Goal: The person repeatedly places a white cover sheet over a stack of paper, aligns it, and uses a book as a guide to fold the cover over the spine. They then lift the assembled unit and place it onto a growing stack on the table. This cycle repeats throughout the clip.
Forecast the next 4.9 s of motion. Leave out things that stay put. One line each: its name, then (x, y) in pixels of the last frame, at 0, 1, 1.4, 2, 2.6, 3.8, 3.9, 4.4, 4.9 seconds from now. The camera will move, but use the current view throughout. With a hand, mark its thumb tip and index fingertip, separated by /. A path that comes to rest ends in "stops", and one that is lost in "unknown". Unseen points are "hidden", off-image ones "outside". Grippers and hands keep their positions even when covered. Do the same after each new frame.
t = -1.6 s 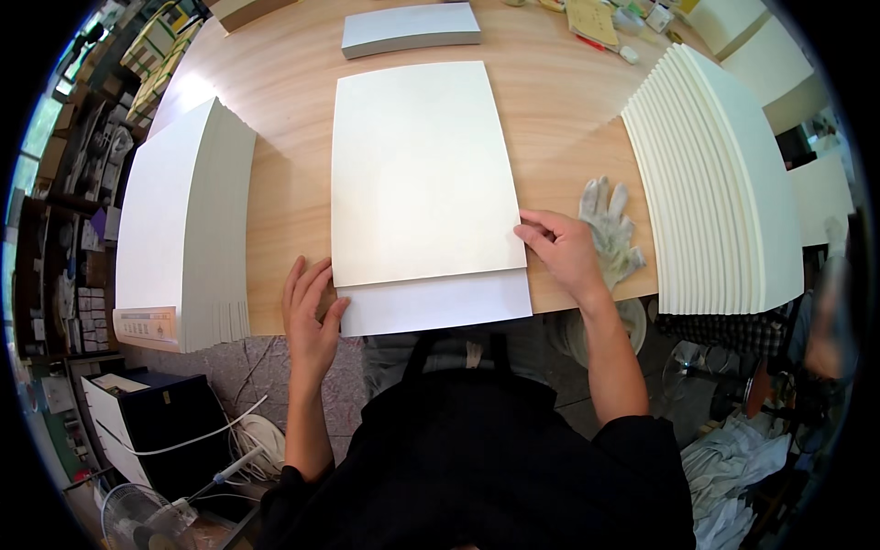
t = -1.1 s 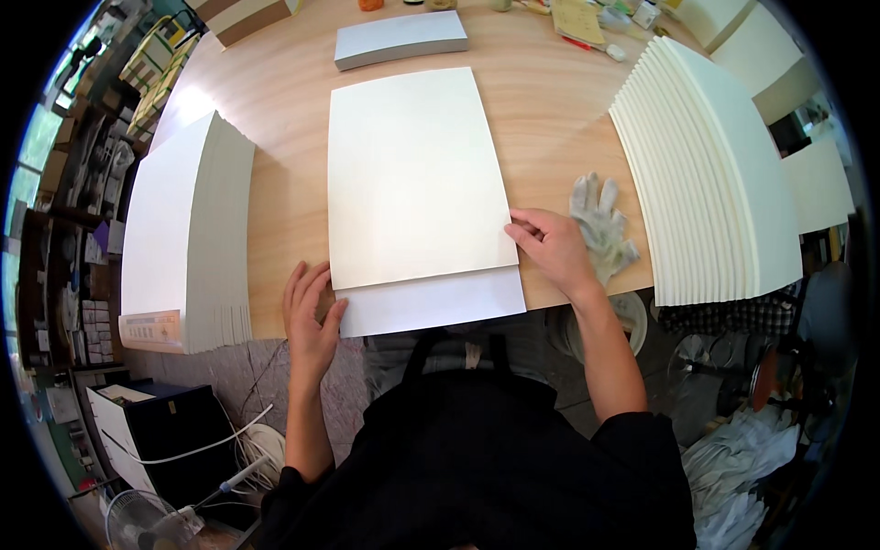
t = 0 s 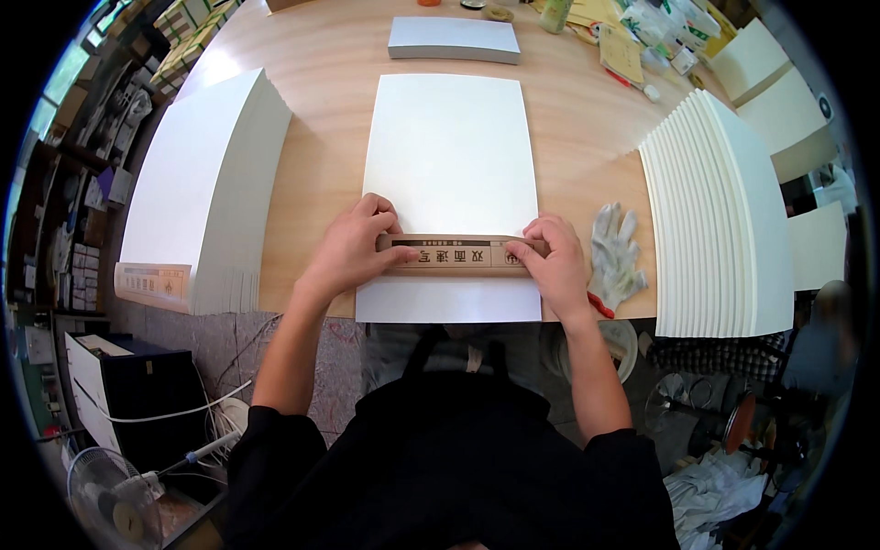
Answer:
white paper pad: (451, 165) (449, 163) (455, 162) (457, 161) (417, 139) (181, 167) stops
brown printed cover strip with white back: (451, 254) (457, 255) (461, 258) (459, 250) (369, 158) (147, 282) stops
white work glove with red cuff: (615, 258) (568, 259) (399, 269) (600, 260) (607, 255) stops
left hand: (410, 255)/(389, 241) (436, 244)/(519, 240) (480, 236)/(521, 249) (433, 266)/(462, 226) (301, 133)/(310, 126) (139, 196)/(140, 156) (283, 118)/(283, 66) (736, 288)/(763, 273) (762, 270)/(774, 258)
right hand: (509, 246)/(530, 245) (573, 267)/(570, 255) (368, 300)/(364, 288) (591, 261)/(593, 249) (479, 145)/(452, 150) (484, 301)/(472, 293) (517, 304)/(506, 296) (700, 333)/(720, 328) (694, 330)/(711, 329)

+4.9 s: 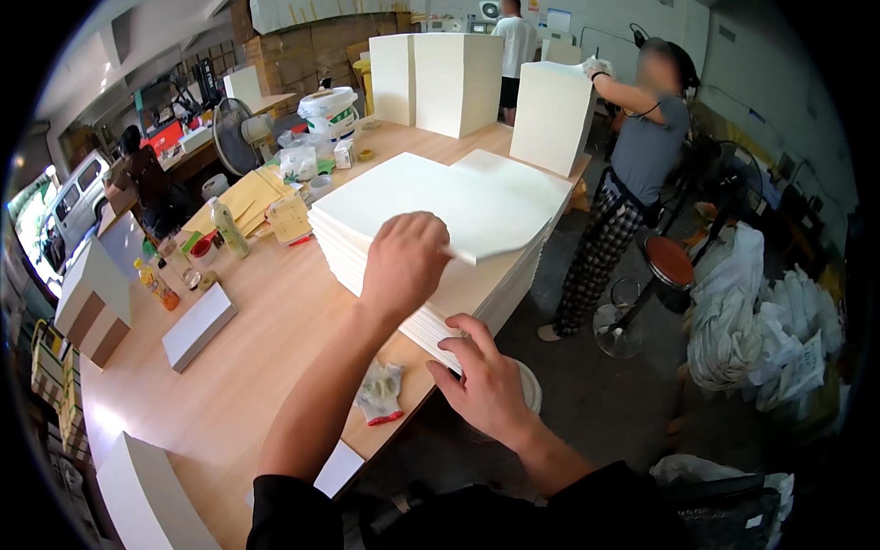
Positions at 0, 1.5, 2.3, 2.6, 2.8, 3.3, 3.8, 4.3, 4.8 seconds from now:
white paper pad: (429, 203) (270, 414) (260, 425) (258, 425) (259, 424) (251, 423) (249, 414) stops
brown printed cover strip with white back: (338, 467) (338, 467) (341, 493) (338, 495) (338, 494) (338, 481) (318, 462) (317, 461) (321, 455)
left hand: (448, 255)/(441, 237) (236, 463)/(241, 463) (285, 529)/(259, 509) (285, 529)/(257, 510) (284, 529)/(258, 510) (324, 514)/(286, 473) (280, 499)/(266, 495) (279, 481)/(263, 469) (289, 474)/(324, 422)
right hand: (434, 368)/(447, 349) (332, 394)/(327, 387) (331, 413)/(331, 406) (327, 416)/(327, 409) (329, 415)/(328, 408) (339, 418)/(333, 403) (331, 439)/(329, 426) (321, 428)/(327, 419) (370, 365)/(364, 353)

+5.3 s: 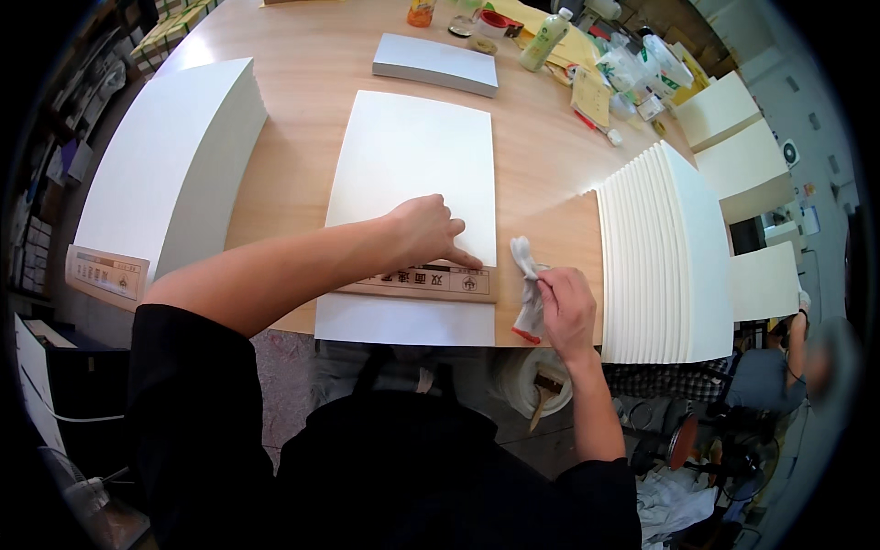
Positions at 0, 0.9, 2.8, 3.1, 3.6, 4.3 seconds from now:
brown printed cover strip with white back: (413, 280) (409, 293) (406, 319) (409, 303) (409, 278) (410, 281)
white work glove with red cuff: (529, 290) (557, 284) (557, 284) (557, 284) (557, 284) (531, 288)
left hand: (398, 263)/(477, 267) (324, 308)/(327, 294) (316, 322)/(318, 310) (340, 302)/(346, 273) (358, 277)/(337, 261) (401, 263)/(471, 276)
right hand: (543, 284)/(545, 275) (482, 315)/(492, 282) (486, 337)/(484, 319) (472, 316)/(481, 295) (464, 280)/(482, 279) (532, 289)/(535, 278)

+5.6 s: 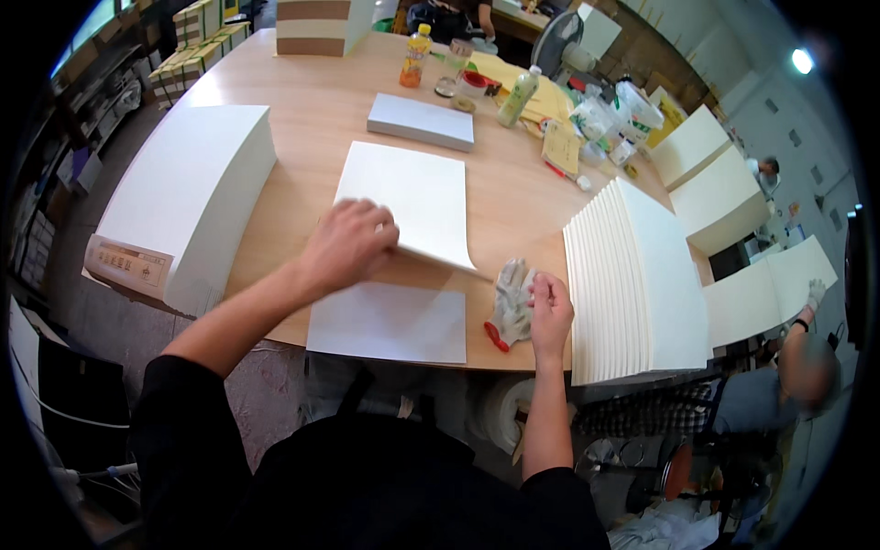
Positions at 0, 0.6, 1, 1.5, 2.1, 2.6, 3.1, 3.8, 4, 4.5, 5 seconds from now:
white paper pad: (410, 206) (194, 151) (164, 194) (174, 177) stops
white paper pad: (670, 272) (670, 272) (670, 272) (670, 272) (660, 284) (660, 280) (661, 274) (605, 251) (523, 257) (403, 234) (399, 236)
brown printed cover strip with white back: (410, 256) (162, 253) (138, 273) (121, 267) stops
left hand: (380, 259)/(381, 248) (123, 255)/(117, 231) (108, 282)/(98, 253) (107, 197)/(112, 169) (636, 330)/(657, 323) (641, 322)/(657, 314) (651, 321)/(655, 306) (579, 207)/(584, 194) (475, 186)/(482, 169) (330, 250)/(330, 257) (313, 258)/(312, 259)
right hand: (534, 274)/(529, 270) (264, 159)/(262, 146) (196, 188)/(214, 184) (351, 355)/(340, 356) (596, 382)/(606, 376) (607, 372)/(641, 358) (649, 363)/(654, 351) (649, 402)/(617, 381) (568, 359)/(561, 330) (475, 284)/(468, 281) (468, 288)/(467, 282)

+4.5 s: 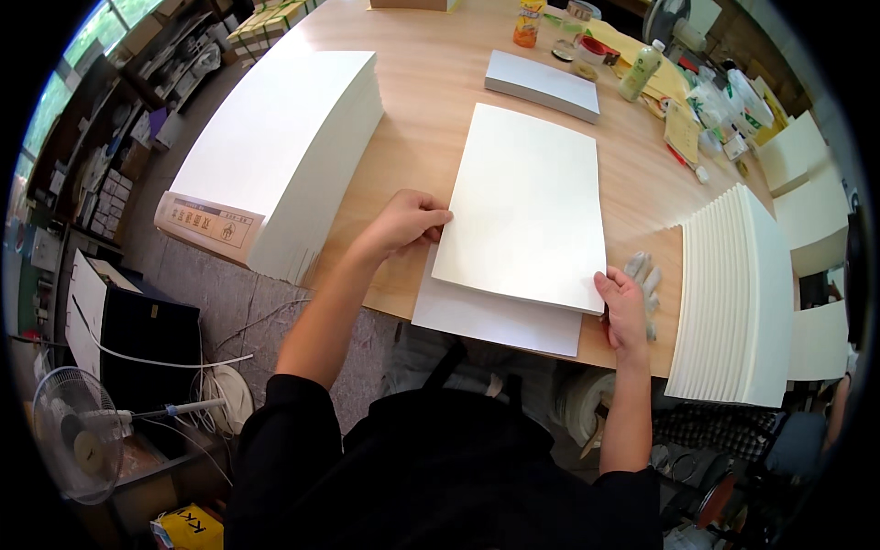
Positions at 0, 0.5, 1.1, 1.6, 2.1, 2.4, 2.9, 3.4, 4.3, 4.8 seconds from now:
brown printed cover strip with white back: (496, 313) (496, 313) (490, 324) (488, 324) (490, 325) (495, 322) (508, 314) (493, 317) (495, 322) (505, 281)
left hand: (451, 215)/(448, 222) (430, 222)/(427, 223) (415, 292)/(420, 255) (415, 292)/(418, 255) (415, 294)/(426, 260) (432, 293)/(439, 256) (496, 337)/(531, 281) (416, 303)/(426, 287) (422, 305)/(432, 287) (470, 265)/(449, 252)
right hand: (598, 273)/(589, 268) (590, 276)/(587, 269) (583, 287)/(585, 276) (582, 291)/(586, 277) (581, 299)/(586, 309) (590, 298)/(593, 307) (593, 341)/(603, 323) (569, 347)/(568, 333) (566, 346)/(572, 330) (561, 280)/(578, 285)

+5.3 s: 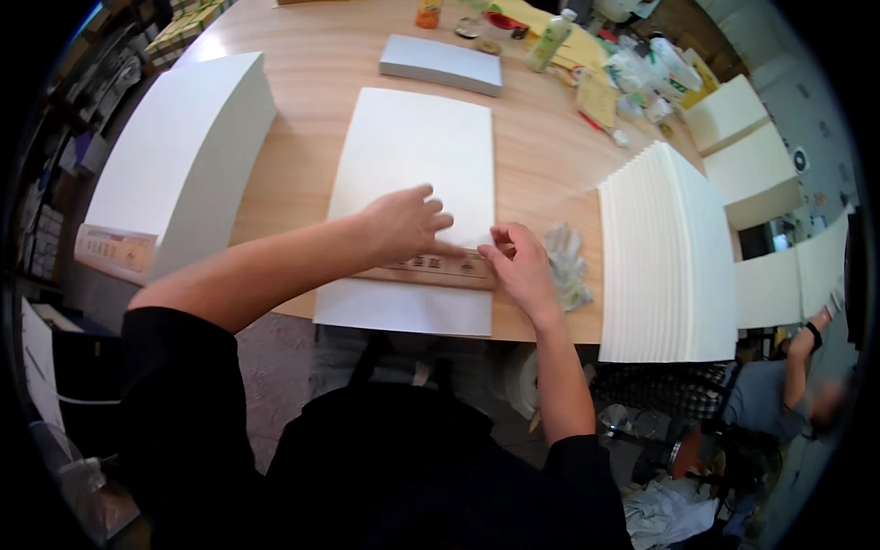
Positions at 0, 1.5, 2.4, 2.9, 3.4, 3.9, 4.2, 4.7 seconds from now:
white paper pad: (417, 179) (422, 180) (165, 115) (136, 165) (134, 163) (155, 160) (156, 168) (153, 143)
brown printed cover strip with white back: (417, 265) (422, 265) (191, 220) (158, 240) (155, 252) (162, 262) (151, 288) (115, 268)
white work glove with red cuff: (565, 267) (545, 296) stops
left hand: (412, 251)/(456, 247) (404, 276)/(420, 246) (112, 222)/(111, 206) (118, 275)/(97, 234) (97, 279)/(93, 242) (66, 255)/(90, 230) (63, 275)/(88, 243) (60, 271)/(74, 242)
right hand: (492, 248)/(500, 242) (543, 289)/(543, 278) (310, 115)/(306, 79) (197, 136)/(203, 134) (203, 125)/(214, 130) (271, 33)/(269, 42) (276, 46)/(257, 65) (313, 65)/(304, 72)

